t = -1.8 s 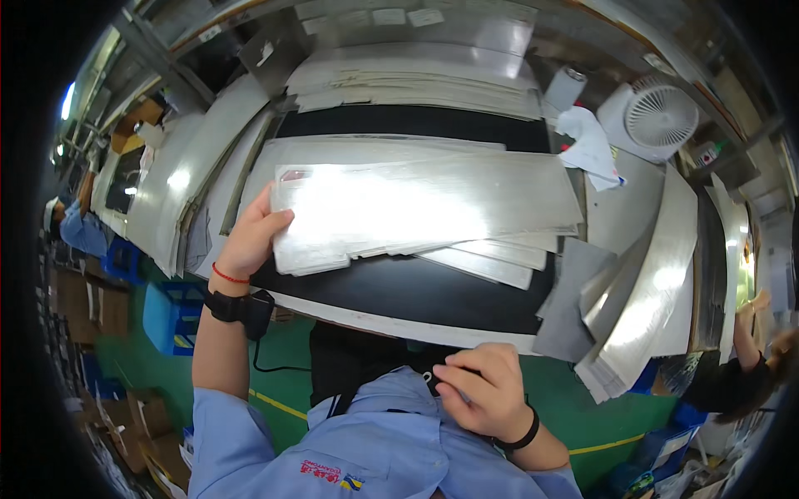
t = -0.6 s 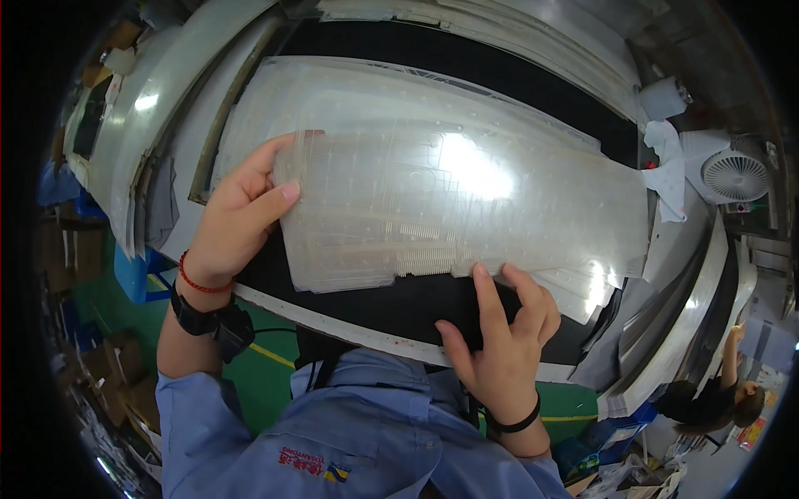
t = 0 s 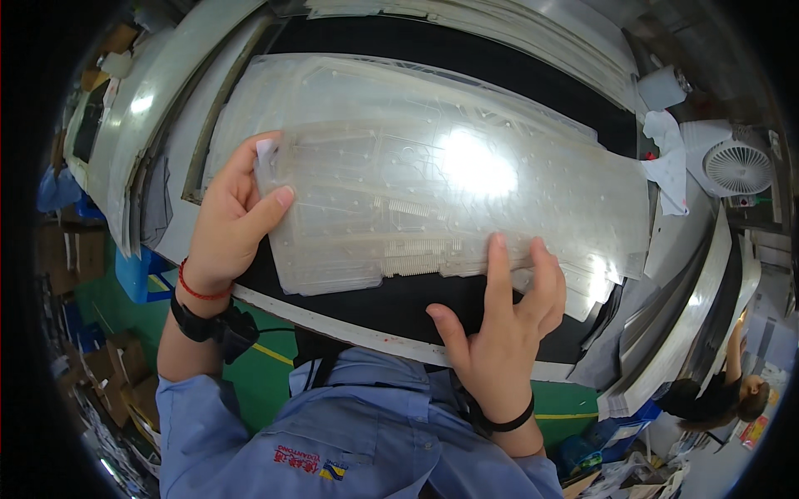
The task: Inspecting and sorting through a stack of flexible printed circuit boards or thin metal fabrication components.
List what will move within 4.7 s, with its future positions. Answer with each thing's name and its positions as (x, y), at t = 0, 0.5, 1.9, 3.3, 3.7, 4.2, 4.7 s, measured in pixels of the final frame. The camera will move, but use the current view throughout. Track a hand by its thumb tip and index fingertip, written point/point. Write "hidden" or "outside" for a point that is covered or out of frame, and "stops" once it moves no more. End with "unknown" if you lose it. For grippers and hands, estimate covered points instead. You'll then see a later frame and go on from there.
bunch of translucent circuit sheets: (472, 191) (475, 181) (474, 172) stops
left hand: (290, 198)/(287, 136) (290, 214)/(284, 135) (285, 203)/(281, 124) (291, 207)/(278, 113) (292, 193)/(288, 121) (287, 189)/(292, 132) (297, 214)/(291, 128)

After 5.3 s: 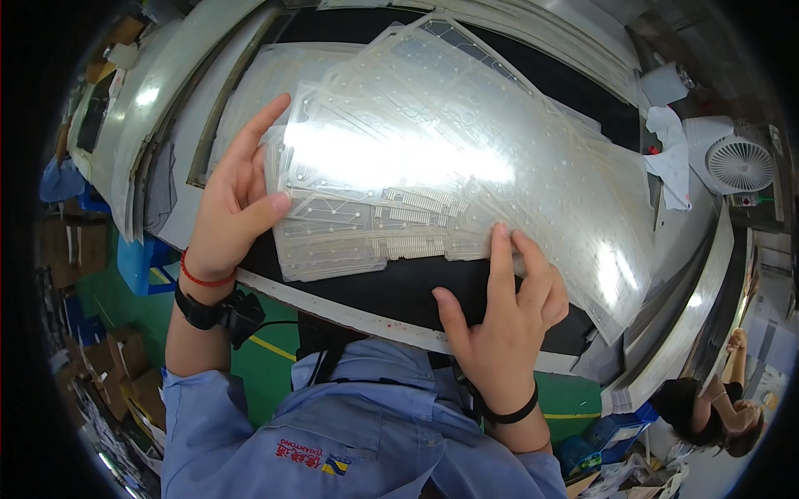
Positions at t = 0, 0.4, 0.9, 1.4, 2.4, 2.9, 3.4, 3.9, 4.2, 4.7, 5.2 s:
bunch of translucent circuit sheets: (478, 160) (475, 160) (475, 159) (476, 159) (513, 168) (411, 130) (148, 95) (152, 76) (160, 66) (173, 81) (173, 81)
bunch of translucent circuit sheets: hidden hidden hidden hidden hidden hidden (499, 195) (499, 195) (499, 195) (499, 195) (484, 186)
left hand: (293, 186)/(292, 103) (293, 204)/(286, 103) (309, 216)/(284, 99) (304, 198)/(296, 103) (360, 68)/(374, 79) (185, 147)/(192, 111) (111, 220)/(107, 200) (135, 201)/(109, 175) (183, 122)/(181, 92) (256, 216)/(273, 186) (268, 184)/(280, 141)
right hand: (447, 293)/(501, 234) (447, 292)/(502, 233) (447, 292)/(501, 233) (448, 295)/(503, 232) (455, 284)/(521, 231) (471, 299)/(538, 255) (473, 301)/(532, 258) (468, 301)/(517, 258) (468, 301)/(514, 259) (460, 300)/(506, 255) (459, 300)/(501, 251)

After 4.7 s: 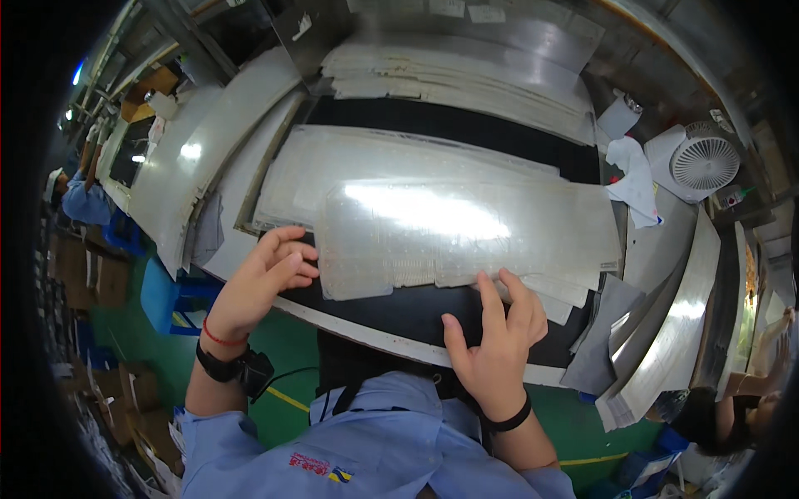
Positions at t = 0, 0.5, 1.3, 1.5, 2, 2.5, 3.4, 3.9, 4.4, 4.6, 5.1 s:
bunch of translucent circuit sheets: (472, 233) (460, 227) (457, 228) (454, 227) (453, 229) (454, 220) (459, 227) (466, 227) (473, 223) stops
left hand: (297, 252)/(308, 233) (307, 229)/(315, 200) (322, 234)/(330, 189) (320, 228)/(323, 189) (320, 230)/(324, 194) (325, 235)/(324, 192) (319, 242)/(324, 204) (320, 236)/(331, 203) (327, 183)/(348, 175) (321, 233)/(329, 183) (331, 231)/(321, 190)

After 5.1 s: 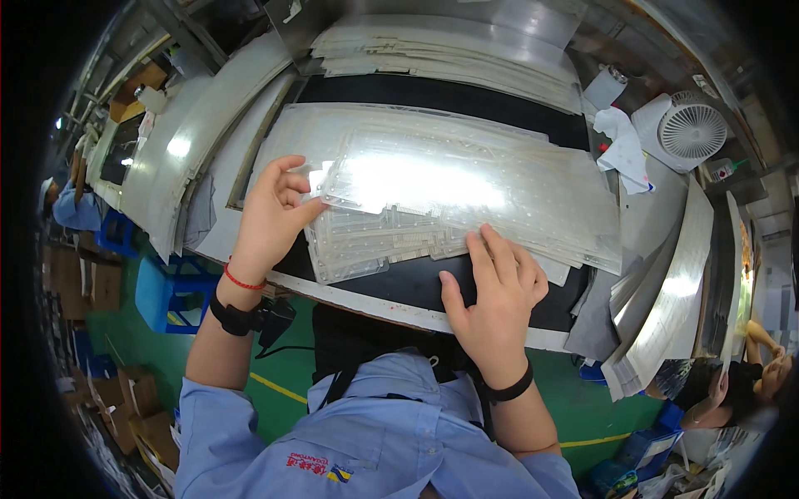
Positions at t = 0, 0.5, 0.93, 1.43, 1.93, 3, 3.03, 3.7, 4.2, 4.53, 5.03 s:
bunch of translucent circuit sheets: (468, 191) (463, 189) (432, 176) (180, 130) (186, 153) (203, 133) stops
bunch of translucent circuit sheets: hidden hidden hidden (463, 204) (463, 204) (463, 204) (463, 204) (478, 196) (472, 182) (463, 181) (452, 180)
left hand: (321, 205)/(310, 165) (310, 161)/(327, 171) (264, 163)/(280, 141) (140, 253)/(139, 241) (135, 257)/(133, 241) (132, 227)/(128, 224) (126, 229)/(118, 230) (317, 223)/(325, 187) (342, 144)/(358, 109) (339, 138)/(355, 114) (332, 144)/(341, 117)
right hand: (450, 278)/(475, 241) (448, 281)/(472, 243) (457, 283)/(485, 248) (458, 287)/(481, 254) (457, 284)/(481, 253) (455, 286)/(478, 255) (453, 285)/(476, 253) (433, 287)/(452, 248) (443, 301)/(456, 263) (444, 298)/(457, 258) (435, 289)/(467, 233)

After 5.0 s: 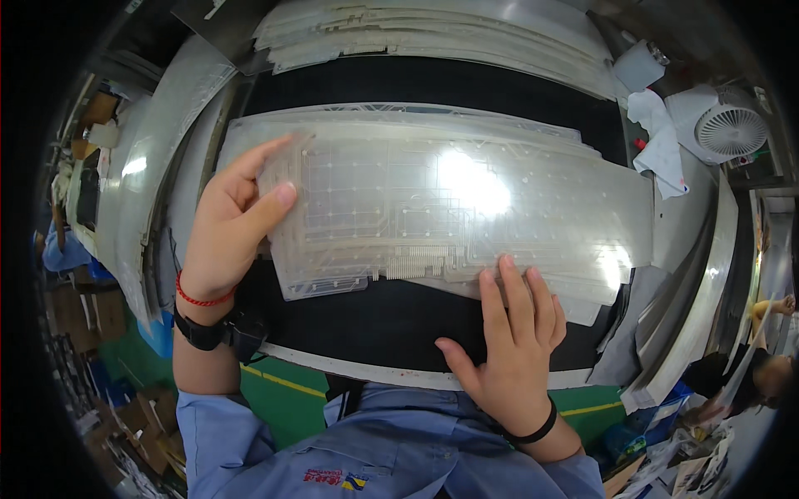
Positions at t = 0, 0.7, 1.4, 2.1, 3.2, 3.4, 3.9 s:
bunch of translucent circuit sheets: (459, 197) (470, 191) (463, 193) (463, 198) (493, 194) (454, 169) (102, 178)
left hand: (290, 186)/(299, 136) (290, 181)/(297, 135) (293, 191)/(297, 134) (289, 187)/(297, 134) (256, 204)/(258, 150) (192, 215)/(190, 171) (118, 319)/(107, 303)

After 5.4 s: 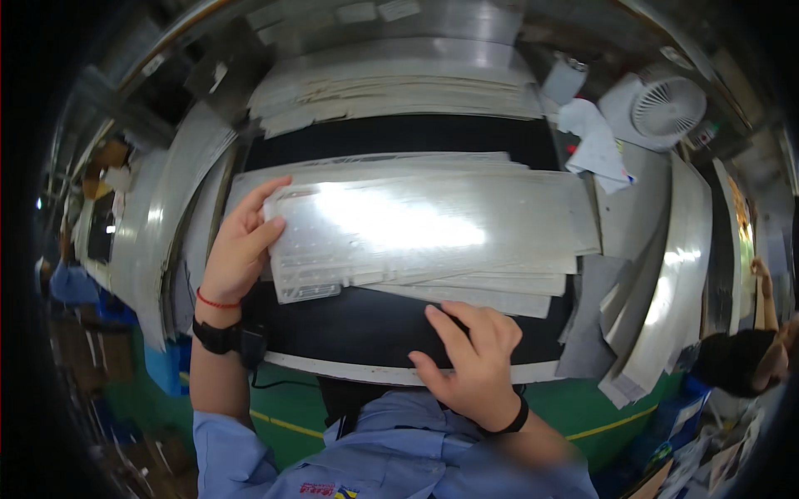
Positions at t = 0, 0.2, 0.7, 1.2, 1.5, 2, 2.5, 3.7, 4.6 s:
bunch of translucent circuit sheets: (427, 222) (417, 223) (406, 220) (408, 221) (256, 145) (160, 210) (171, 207) stops
left hand: (282, 222)/(291, 182) (276, 226)/(288, 185) (275, 217)/(288, 190) (262, 222)/(269, 193) (136, 293)/(131, 276) (137, 343)/(132, 340) (298, 312)/(305, 280) (279, 279)/(268, 255) (273, 285)/(272, 260)

